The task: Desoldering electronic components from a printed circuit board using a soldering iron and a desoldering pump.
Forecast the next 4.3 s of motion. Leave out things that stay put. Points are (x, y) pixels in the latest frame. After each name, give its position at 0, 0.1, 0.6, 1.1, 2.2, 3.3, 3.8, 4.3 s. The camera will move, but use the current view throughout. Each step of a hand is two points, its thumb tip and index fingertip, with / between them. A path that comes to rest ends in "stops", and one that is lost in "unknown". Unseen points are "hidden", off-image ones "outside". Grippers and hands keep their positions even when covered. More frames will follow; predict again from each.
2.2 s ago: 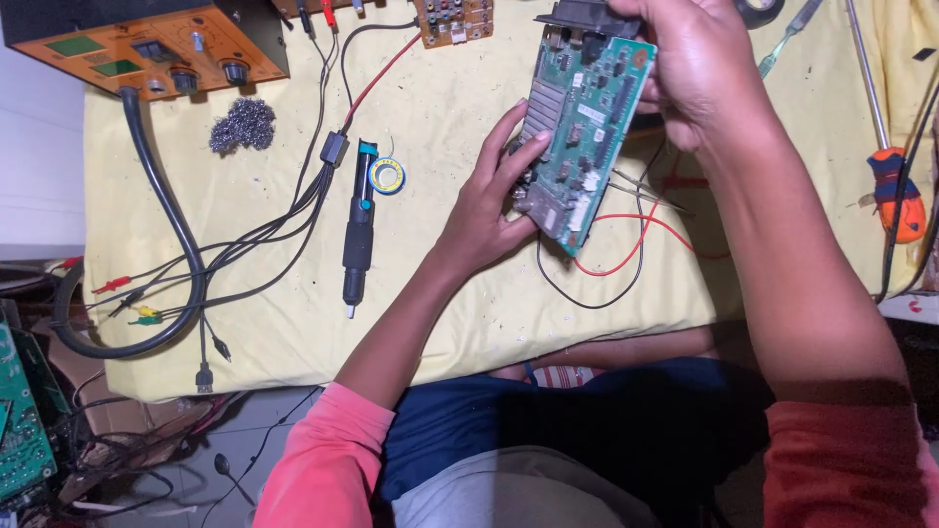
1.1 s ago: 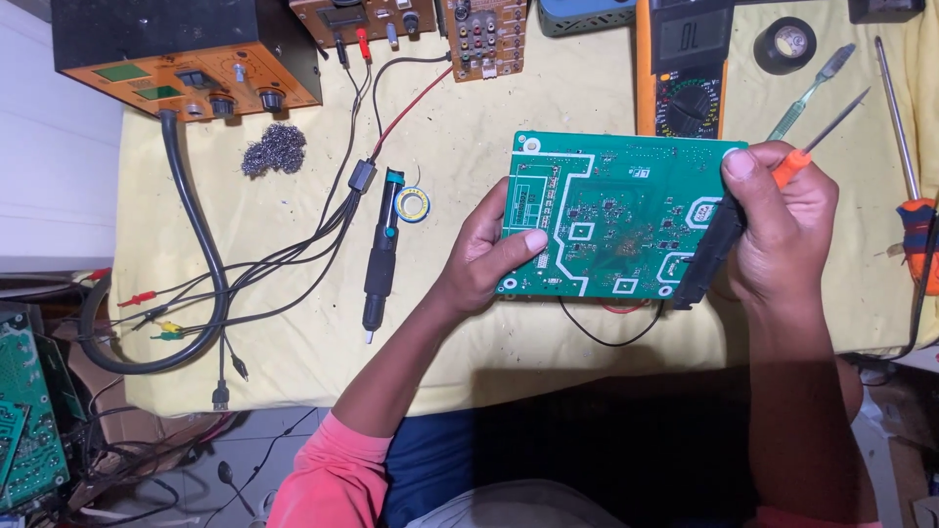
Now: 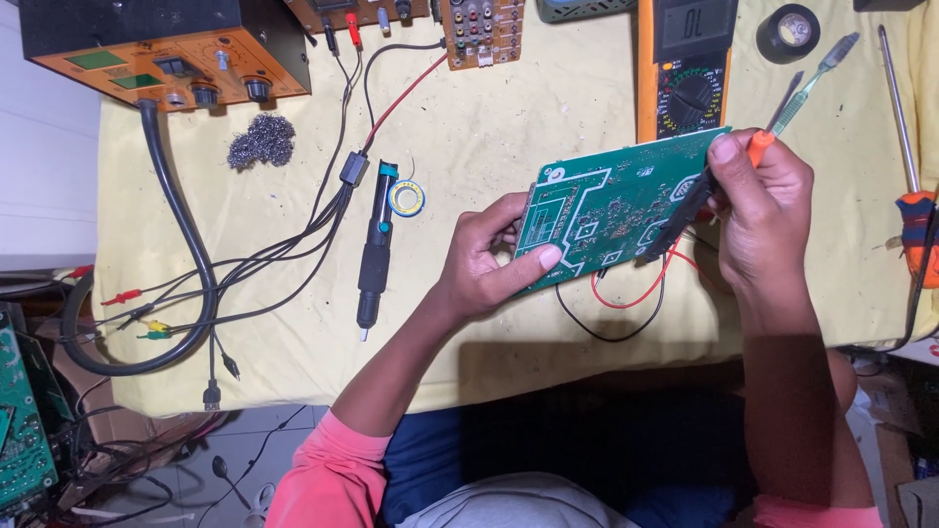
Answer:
green circuit board: (616, 208) (617, 207) (625, 212) (634, 225) (624, 226) (614, 218) stops
small orange screwdriver: (760, 145) (756, 143) (804, 151) (848, 168) (825, 164) (787, 154) (780, 156) (779, 153)
left hand: (548, 260)/(559, 208) (550, 260)/(561, 206) (545, 240)/(559, 196) (539, 232)/(556, 190) (532, 233)/(550, 191) (536, 242)/(547, 199) (535, 243)/(548, 207) (518, 234)/(544, 195)
right hand: (721, 146)/(714, 159) (719, 145)/(712, 158) (746, 150)/(747, 164) (775, 172)/(777, 188) (764, 173)/(761, 189) (737, 161)/(734, 173) stops

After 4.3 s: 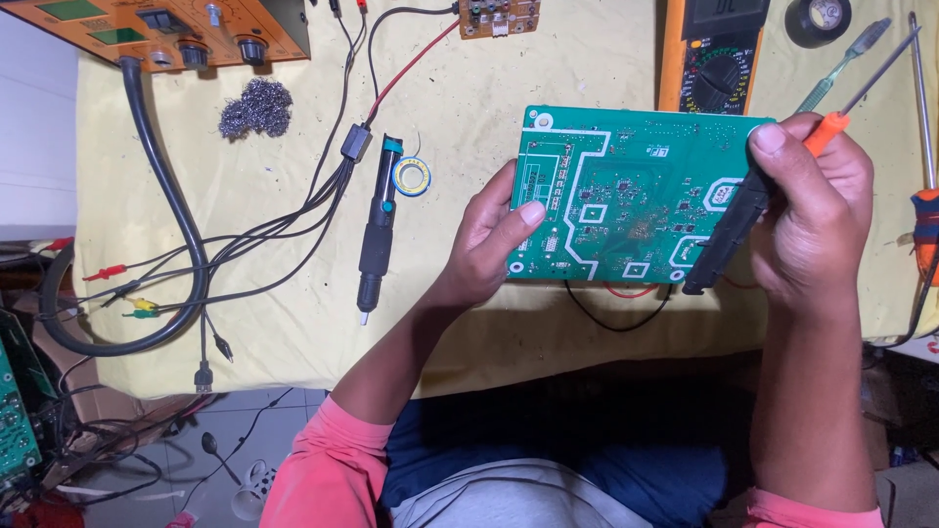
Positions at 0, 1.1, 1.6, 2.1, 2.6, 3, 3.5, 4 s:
green circuit board: (637, 198) (637, 196) (636, 197) (636, 194) (604, 180) (561, 194) (556, 205) (557, 202)
small orange screwdriver: (826, 132) (832, 129) (844, 135) (824, 132) (751, 131) (677, 150) (671, 157) (682, 174)
left hand: (536, 213)/(565, 170) (530, 205)/(560, 152) (525, 201)/(556, 158) (532, 212)/(560, 163) (526, 177)/(547, 161) (501, 180)/(504, 210) (492, 194)/(485, 209) (493, 190)/(486, 190)
right hand: (769, 138)/(770, 147) (776, 134)/(771, 146) (785, 140)/(782, 151) (773, 138)/(771, 147) (714, 131)/(710, 147) (639, 129)/(640, 174) (637, 137)/(637, 174) (639, 156)/(628, 179)

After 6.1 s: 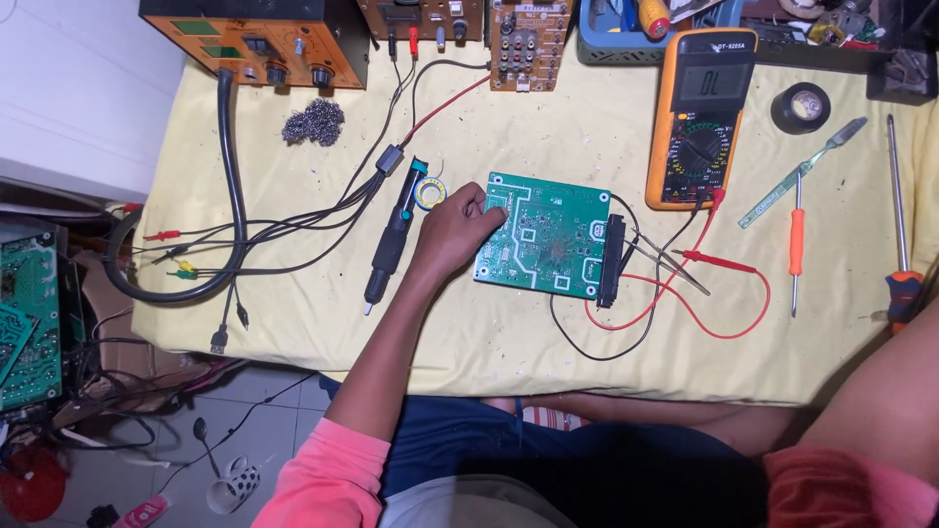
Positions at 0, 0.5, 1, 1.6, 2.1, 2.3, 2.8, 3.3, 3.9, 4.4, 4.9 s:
green circuit board: (546, 236) (549, 236) (545, 213) (552, 219) stops
blue-handled soldering iron: hidden (647, 261) (590, 271) (582, 270) stops
black and teal desoldering pump: (395, 235) (395, 235) (395, 235) (395, 235) (395, 235) (395, 235) (395, 235) (379, 233) (425, 129) (441, 124) (470, 127)
left hand: (498, 218)/(486, 223) (500, 218)/(489, 223) (488, 209)/(489, 217) (494, 209)/(494, 213) (494, 210)/(494, 213) (494, 211)/(493, 215) (486, 219)/(479, 213) (400, 243)/(378, 224) (423, 124)/(430, 93) (442, 123)/(448, 94) (482, 133)/(481, 103)

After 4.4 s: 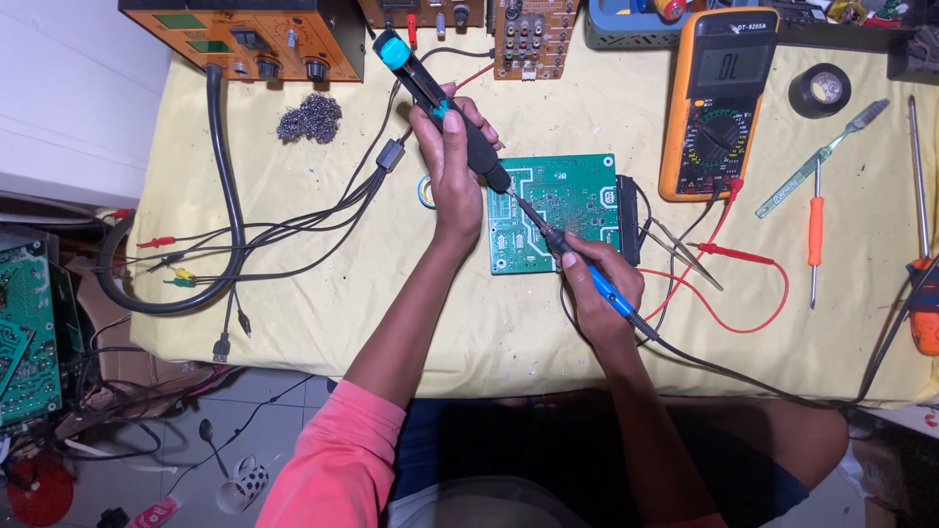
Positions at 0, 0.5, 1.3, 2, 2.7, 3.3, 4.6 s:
black and teal desoldering pump: (448, 117) (476, 120) (444, 157) (445, 117) (452, 123) (465, 125) (416, 143)
left hand: (448, 115)/(453, 87) (490, 126)/(487, 95) (375, 113)/(463, 156) (459, 102)/(443, 70) (463, 111)/(454, 80) (484, 119)/(476, 86) (401, 125)/(427, 107)
right hand: (567, 259)/(567, 239) (568, 260)/(568, 239) (570, 260)/(571, 240) (569, 259)/(569, 241) (568, 260)/(568, 240) (568, 259)/(568, 239) (588, 254)/(591, 235)

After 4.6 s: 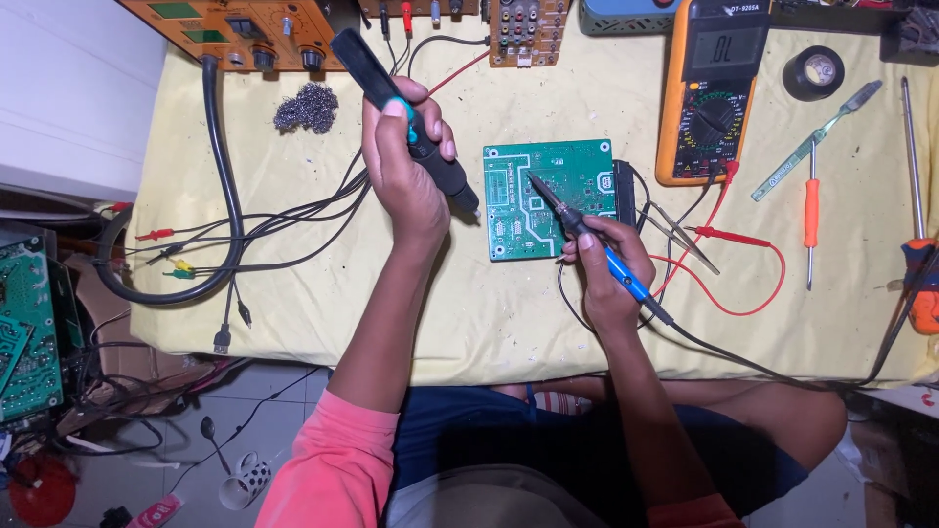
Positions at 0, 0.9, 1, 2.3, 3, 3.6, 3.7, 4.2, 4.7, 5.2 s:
blue-handled soldering iron: (596, 243) (582, 236) stops
black and teal desoldering pump: (411, 129) (425, 122) (424, 122) (426, 115) (434, 101) (444, 98) (450, 97) (468, 96) (417, 129) (415, 131)
left hand: (395, 110)/(420, 92) (445, 107)/(429, 85) (446, 108)/(428, 86) (432, 103)/(410, 73) (444, 90)/(409, 51) (459, 91)/(423, 51) (466, 91)/(429, 49) (486, 96)/(466, 57) (377, 87)/(424, 97) (407, 110)/(411, 72)
right hand: (584, 239)/(587, 221) (567, 233)/(567, 220) stops

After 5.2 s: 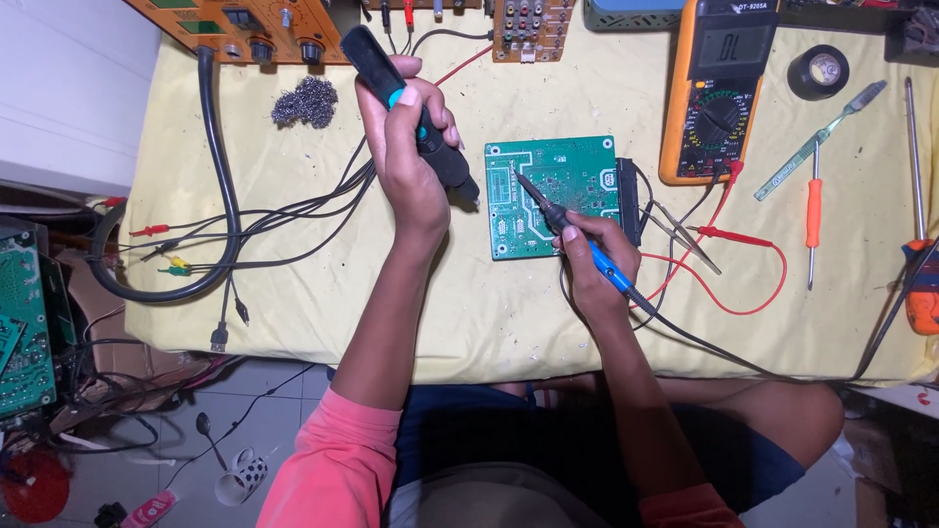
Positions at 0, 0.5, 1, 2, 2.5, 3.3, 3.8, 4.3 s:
black and teal desoldering pump: (418, 125) (413, 87) (422, 91) (432, 101) (437, 99) (479, 100) (407, 151) (405, 147)
left hand: (411, 102)/(415, 63) (431, 82)/(379, 35) (434, 84)/(427, 52) (435, 95)/(430, 61) (442, 96)/(441, 60) (495, 103)/(495, 76) (334, 102)/(416, 141) (384, 120)/(411, 96)

